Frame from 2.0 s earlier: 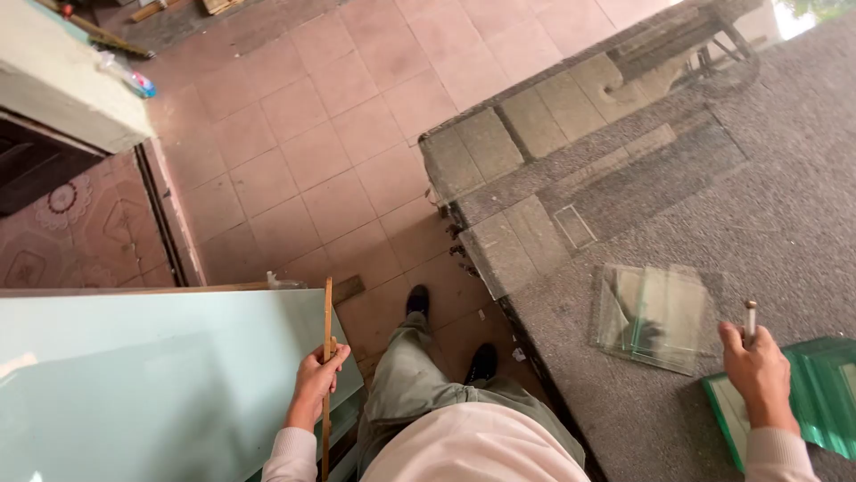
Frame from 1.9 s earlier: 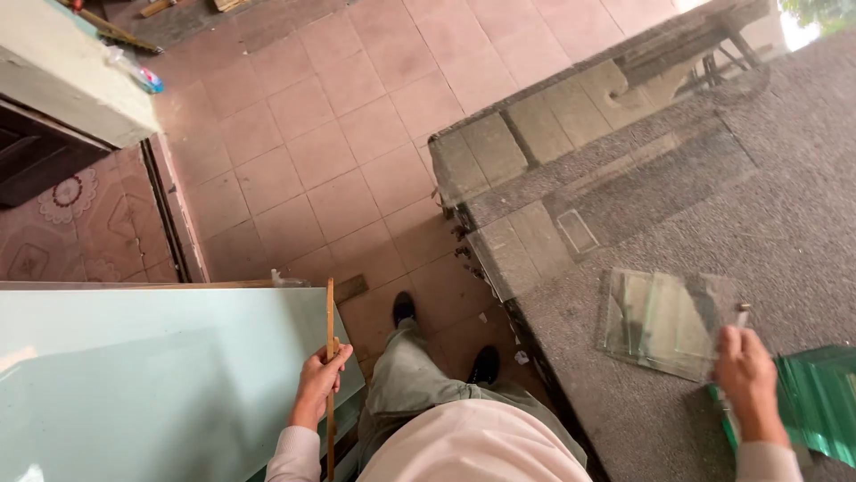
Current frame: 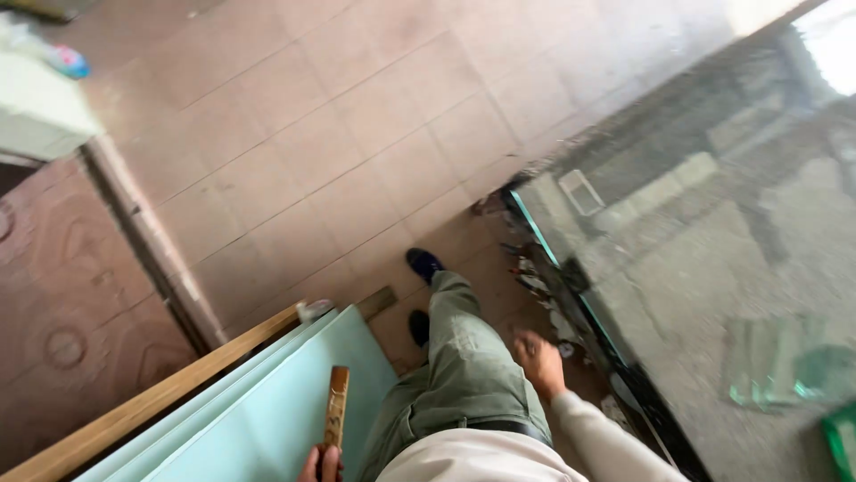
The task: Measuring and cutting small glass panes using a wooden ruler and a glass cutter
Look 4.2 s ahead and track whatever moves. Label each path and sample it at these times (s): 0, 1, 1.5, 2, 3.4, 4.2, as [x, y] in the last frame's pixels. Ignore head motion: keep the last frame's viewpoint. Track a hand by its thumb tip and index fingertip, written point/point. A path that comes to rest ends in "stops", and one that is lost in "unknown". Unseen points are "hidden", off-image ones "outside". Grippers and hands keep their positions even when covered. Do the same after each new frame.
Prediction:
wooden ruler: [333, 449] [547, 406] [570, 350] [580, 326] [621, 395] [570, 331]
glass cutter: hidden [834, 465] outside [772, 300] [766, 377] [809, 420]
clear glass strip: [695, 221] [695, 221] [695, 221] [695, 221] [695, 221] [696, 247]
left hand: [332, 448]/[341, 460] [551, 401]/[544, 418] [594, 331]/[584, 343] [615, 302]/[596, 311] [657, 370]/[636, 386] [589, 333]/[582, 326]
right hand: [517, 345]/[515, 336] outside/[823, 450] outside [772, 290]/[746, 285] [743, 365]/[750, 369] [784, 408]/[768, 414]

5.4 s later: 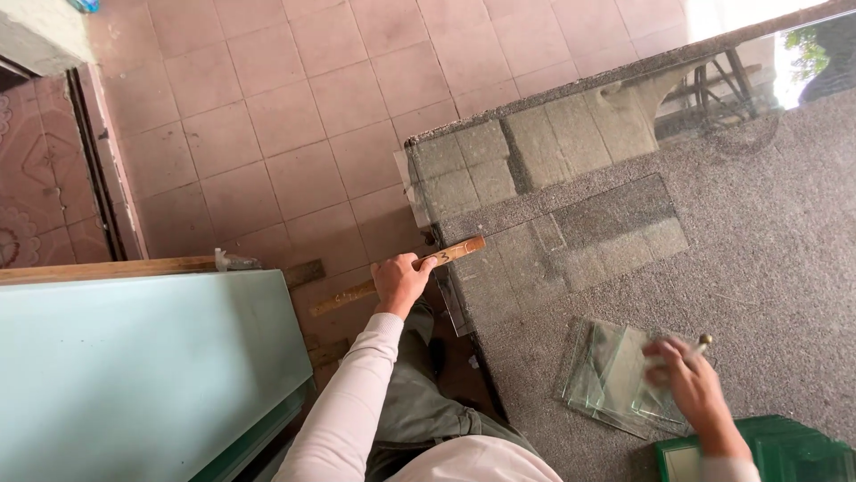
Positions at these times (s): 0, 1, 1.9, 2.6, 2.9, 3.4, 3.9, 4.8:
wooden ruler: [397, 276] [401, 272] [430, 292] [387, 331] [443, 336] [429, 321] [418, 318] [399, 274]
glass cutter: [689, 359] [507, 251] [596, 385] [497, 356] [543, 349] [708, 395] [715, 388] [538, 222]
clear glass strip: [562, 252] [562, 252] [560, 254] [536, 254] stops
small clear glass pane: hidden hidden hidden [432, 361] [496, 370] [665, 385] [668, 376] hidden
left hand: [434, 259]/[420, 272] [435, 257]/[421, 271] [449, 293]/[441, 294] [408, 340]/[409, 332] [464, 348]/[463, 348] [452, 330]/[445, 330] [444, 323]/[436, 320] [425, 259]/[415, 270]
right hand: [667, 342]/[644, 353] [489, 244]/[494, 245] [579, 373]/[563, 373] [475, 357]/[467, 348] [515, 362]/[513, 358] [679, 378]/[678, 374] [688, 372]/[686, 372] [532, 206]/[520, 214]

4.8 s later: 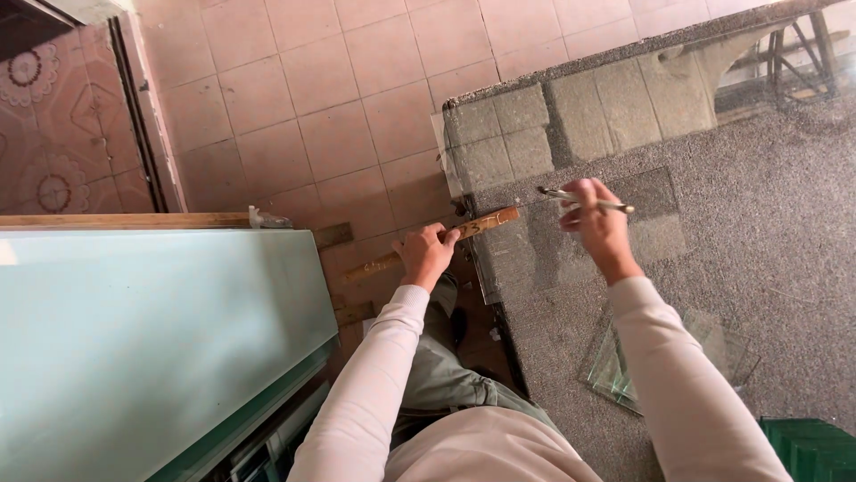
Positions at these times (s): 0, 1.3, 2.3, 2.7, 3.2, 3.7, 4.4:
wooden ruler: [431, 245] [436, 245] [432, 260] [435, 298] [474, 247] [504, 273] [397, 269]
glass cutter: [586, 199] [551, 236] [616, 364] [526, 333] [763, 430] [677, 300] [590, 300]
clear glass strip: [578, 234] [578, 234] [543, 255] [558, 244] [561, 251] [613, 312] [569, 245]
small clear glass pane: hidden hidden hidden [475, 310] [706, 386] hidden hidden
left hand: [458, 231]/[447, 242] [478, 226]/[457, 245] [450, 265]/[446, 268] [459, 314]/[458, 314] [487, 257]/[485, 259] [500, 273]/[528, 263] [429, 267]/[407, 271]
right hand: [581, 182]/[566, 190] [539, 227]/[544, 231] [607, 353]/[582, 346] [495, 338]/[492, 329] [722, 415]/[713, 430] [595, 285]/[619, 283] [582, 267]/[577, 263]

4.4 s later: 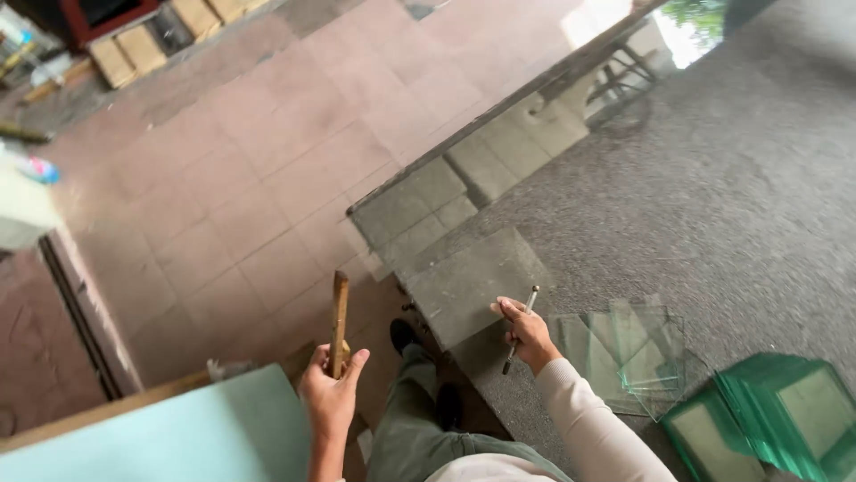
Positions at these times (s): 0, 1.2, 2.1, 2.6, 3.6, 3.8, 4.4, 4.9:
wooden ruler: [336, 364] [366, 316] [367, 316] [390, 354] [372, 355] [353, 378] [363, 354] [367, 353]
glass cutter: [522, 327] [508, 232] [456, 268] [488, 315] [494, 326] [486, 325] [675, 363] [486, 286]
clear glass strip: [479, 288] [450, 283] [450, 283] [450, 283] [454, 302] stops
small clear glass pane: hidden hidden hidden hidden [418, 349] [399, 360] [648, 346] [656, 328]
left hand: [363, 351]/[347, 363] [392, 296]/[384, 308] [396, 294]/[386, 309] [424, 326]/[411, 347] [389, 350]/[389, 353] [368, 367]/[372, 372] [372, 339]/[376, 350] [388, 325]/[385, 336]
right hand: [503, 302]/[499, 300] [491, 227]/[490, 243] [440, 266]/[446, 267] [473, 307]/[476, 315] [501, 333]/[481, 301] [488, 331]/[472, 311] [636, 358]/[634, 364] [472, 313]/[492, 284]

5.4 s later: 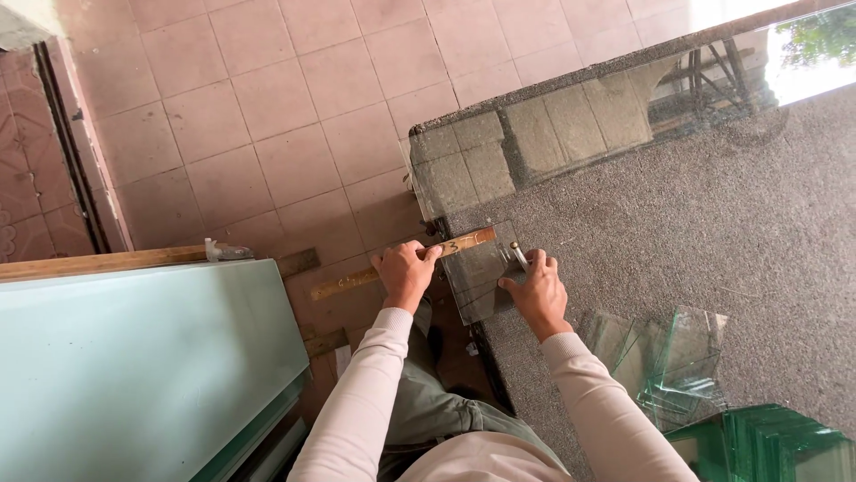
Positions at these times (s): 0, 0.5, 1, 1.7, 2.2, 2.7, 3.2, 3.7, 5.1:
wooden ruler: [404, 265] [404, 262] [405, 263] [406, 264] [435, 347] [444, 290] [390, 360] [248, 415] [459, 391]
glass cutter: [523, 262] [579, 248] [537, 241] [521, 250] [560, 344] [548, 310] [554, 434] [540, 420] hidden
clear glass strip: [486, 272] [488, 271] [488, 271] [488, 271] [488, 271] [486, 278] [451, 340] [281, 379] hidden
left hand: [436, 249]/[424, 256] [439, 247]/[427, 256] [438, 248]/[427, 258] [441, 249]/[426, 260] [473, 334]/[456, 346] [468, 311]/[463, 307] [428, 372]/[427, 385] [268, 415]/[275, 422] [494, 436]/[491, 435]
right hand: [502, 284]/[528, 261] [575, 237]/[565, 242] [520, 231]/[514, 230] [506, 239]/[511, 241] [541, 328]/[545, 332] [538, 318]/[541, 289] [517, 408]/[523, 438] [518, 392]/[504, 417] outside/[605, 467]

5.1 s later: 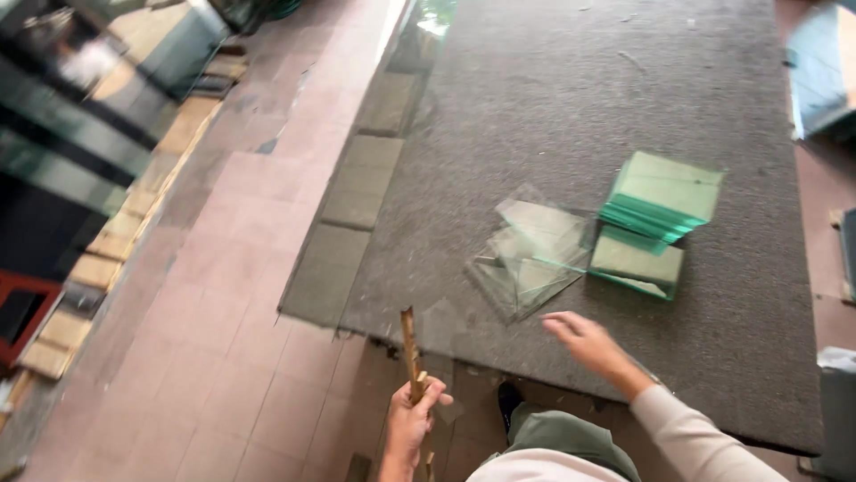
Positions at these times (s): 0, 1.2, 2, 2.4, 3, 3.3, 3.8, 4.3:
wooden ruler: [417, 391] [438, 267] [438, 267] [438, 267] [438, 267] [443, 260] [418, 222] [415, 220]
loose pile of small glass panes: [531, 254] [518, 250] [522, 250] [512, 258] [505, 248] stops
left hand: [440, 385]/[440, 387] [482, 294]/[467, 300] [522, 261]/[486, 281] [515, 248]/[488, 269] [510, 225]/[489, 252] [452, 256]/[433, 237] [424, 216]/[415, 207] [509, 224]/[494, 254]
right hand: [548, 325]/[543, 322] [531, 229]/[544, 208] [528, 251]/[549, 192] [519, 263]/[532, 226] [508, 239]/[538, 222] [510, 242]/[539, 224] [508, 232]/[537, 220] [507, 233]/[534, 221]

